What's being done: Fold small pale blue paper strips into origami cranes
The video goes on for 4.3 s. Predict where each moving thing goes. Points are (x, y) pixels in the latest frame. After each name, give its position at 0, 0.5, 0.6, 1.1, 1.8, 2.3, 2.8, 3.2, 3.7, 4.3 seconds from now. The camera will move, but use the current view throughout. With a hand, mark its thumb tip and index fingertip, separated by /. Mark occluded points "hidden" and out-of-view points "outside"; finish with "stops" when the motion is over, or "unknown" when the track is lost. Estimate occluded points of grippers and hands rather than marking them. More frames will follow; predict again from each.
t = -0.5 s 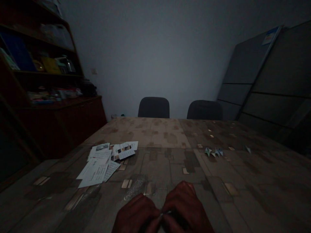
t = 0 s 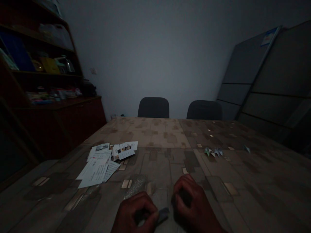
small pale blue folded paper: (162, 216) (162, 215) (163, 219) (165, 220) (169, 211) (170, 210) (170, 209) (168, 206) (168, 206) (168, 210)
left hand: (156, 211)/(155, 225) (158, 210)/(159, 221) (156, 213)/(158, 222) (158, 214)/(157, 219) (161, 214)/(163, 220) (165, 216)/(166, 221) (165, 215)/(167, 219) (158, 217)/(165, 222) (158, 212)/(163, 212) (156, 214)/(164, 215)
right hand: (180, 196)/(177, 200) (165, 209)/(166, 214) (165, 209)/(166, 215) (167, 208)/(169, 215) (171, 205)/(168, 200) (174, 198)/(170, 197) (173, 195)/(172, 199) (177, 216)/(168, 220) (173, 229)/(167, 219) (179, 226)/(171, 215)

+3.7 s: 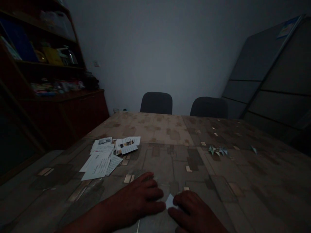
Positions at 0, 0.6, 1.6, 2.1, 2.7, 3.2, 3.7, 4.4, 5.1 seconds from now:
left hand: (161, 208)/(166, 208) (159, 210)/(167, 212) (161, 205)/(168, 204) (172, 216)/(168, 209) (168, 208)/(167, 212) (172, 204)/(168, 211) (172, 205)/(168, 213) (171, 200)/(167, 211) (167, 202)/(167, 209)
right hand: (175, 225)/(169, 215) (180, 222)/(173, 211) (186, 219)/(180, 221) (177, 202)/(174, 208) (176, 213)/(174, 210) (175, 213)/(175, 210) (184, 212)/(178, 212) (175, 208)/(176, 207) (177, 204)/(177, 208)

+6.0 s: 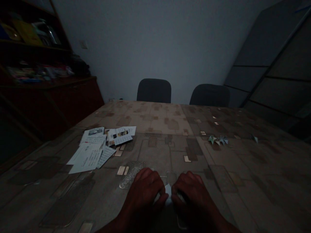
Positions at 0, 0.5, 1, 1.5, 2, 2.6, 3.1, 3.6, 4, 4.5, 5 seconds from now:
left hand: (163, 191)/(163, 195) (161, 192)/(161, 194) (156, 193)/(156, 199) (157, 198)/(162, 200) (159, 199)/(167, 204) (158, 200)/(164, 204) (158, 201)/(167, 200) (161, 205)/(165, 199) (160, 203)/(165, 200) (159, 206)/(164, 200) (162, 197)/(163, 200)
right hand: (176, 195)/(174, 198) (175, 194)/(174, 196) (172, 195)/(173, 196) (174, 194)/(174, 196) (174, 195)/(175, 194) (176, 193)/(172, 199) (175, 194)/(175, 203) (175, 195)/(176, 204) (174, 196)/(170, 200) (181, 189)/(174, 190) (172, 192)/(173, 196)

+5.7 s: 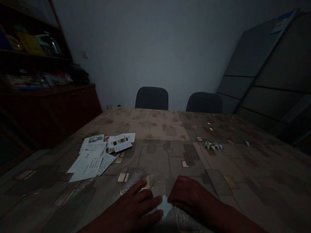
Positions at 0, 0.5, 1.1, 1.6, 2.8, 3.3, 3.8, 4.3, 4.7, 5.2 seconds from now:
left hand: (154, 223)/(164, 218) (159, 215)/(166, 206) (158, 218)/(167, 207) (155, 223)/(164, 220) (152, 224)/(167, 220) (152, 220)/(166, 219) (152, 220)/(166, 219) (152, 222)/(165, 219) (154, 218)/(165, 219) (157, 215)/(159, 206)
right hand: (170, 205)/(168, 208) (167, 209)/(168, 210) (167, 205)/(166, 205) (167, 203)/(166, 202) (171, 202)/(164, 191) (172, 201)/(167, 188) (174, 199)/(168, 187) (171, 201)/(168, 186) (172, 205)/(166, 185) (170, 200)/(167, 192)

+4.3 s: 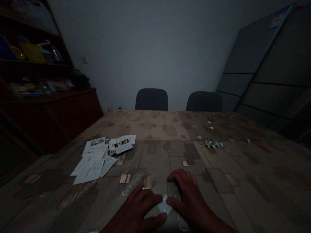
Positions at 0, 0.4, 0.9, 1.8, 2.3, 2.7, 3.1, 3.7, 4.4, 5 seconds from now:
small pale blue folded paper: (165, 205) (164, 205) (164, 205) (163, 194) (163, 197) (164, 198) (164, 198) (162, 198) (160, 197) (161, 195)
left hand: (154, 222)/(167, 218) (156, 217)/(167, 218) (160, 214)/(161, 206) (161, 208)/(160, 208) (160, 200)/(160, 208) (160, 201)/(158, 209) (160, 203)/(160, 207) (160, 201)/(160, 207) (160, 200)/(151, 209) (157, 201)/(154, 211)
right hand: (172, 200)/(169, 186) (173, 204)/(167, 184) (172, 199)/(168, 192) (169, 198)/(169, 188) (167, 197)/(167, 194) (167, 191)/(172, 200) (167, 192)/(173, 201) (166, 194)/(171, 202) (163, 200)/(169, 206) (168, 200)/(168, 203)

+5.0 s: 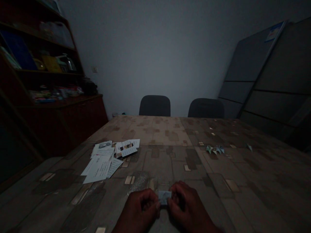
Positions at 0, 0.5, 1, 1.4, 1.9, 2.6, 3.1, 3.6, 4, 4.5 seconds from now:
small pale blue folded paper: (164, 197) (162, 200) (165, 201) (165, 198) (165, 205) (164, 208) stops
left hand: (161, 203)/(158, 213) (156, 205)/(152, 210) (158, 208)/(154, 215) (158, 200)/(156, 210) (159, 212)/(161, 213) (158, 214)/(161, 219) (159, 213)/(162, 216) (159, 207)/(160, 213) (158, 212)/(160, 214) (157, 213)/(159, 214)
right hand: (171, 203)/(171, 205) (177, 197)/(175, 200) (174, 205)/(175, 207) (171, 199)/(167, 194) (167, 202)/(171, 210) (170, 210)/(171, 215) (172, 208)/(170, 210) stops

